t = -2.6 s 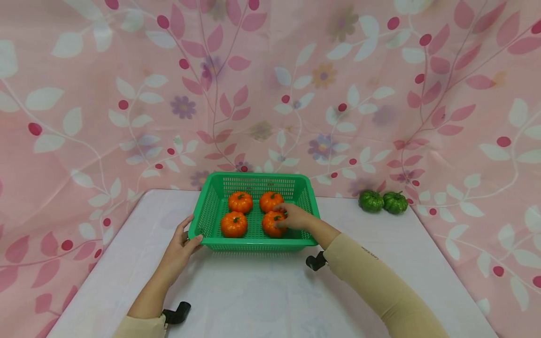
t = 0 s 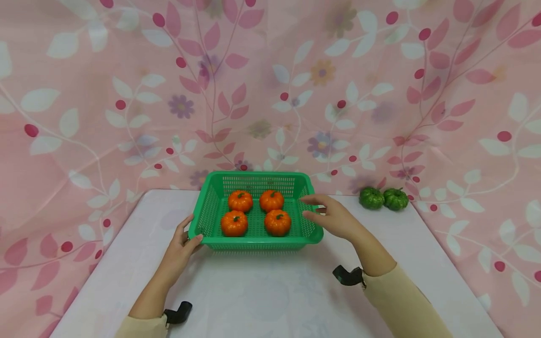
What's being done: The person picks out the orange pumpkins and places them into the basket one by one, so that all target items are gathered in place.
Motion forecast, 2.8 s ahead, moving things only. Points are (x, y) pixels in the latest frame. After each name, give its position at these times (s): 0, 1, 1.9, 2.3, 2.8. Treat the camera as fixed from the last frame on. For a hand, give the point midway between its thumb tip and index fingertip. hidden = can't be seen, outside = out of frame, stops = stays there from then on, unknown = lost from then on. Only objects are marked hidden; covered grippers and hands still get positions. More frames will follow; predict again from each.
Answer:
left hand: (195, 225) (195, 224) (192, 226) (179, 225) (156, 223)
right hand: (301, 208) (346, 204) (378, 213) (395, 217) (421, 217)

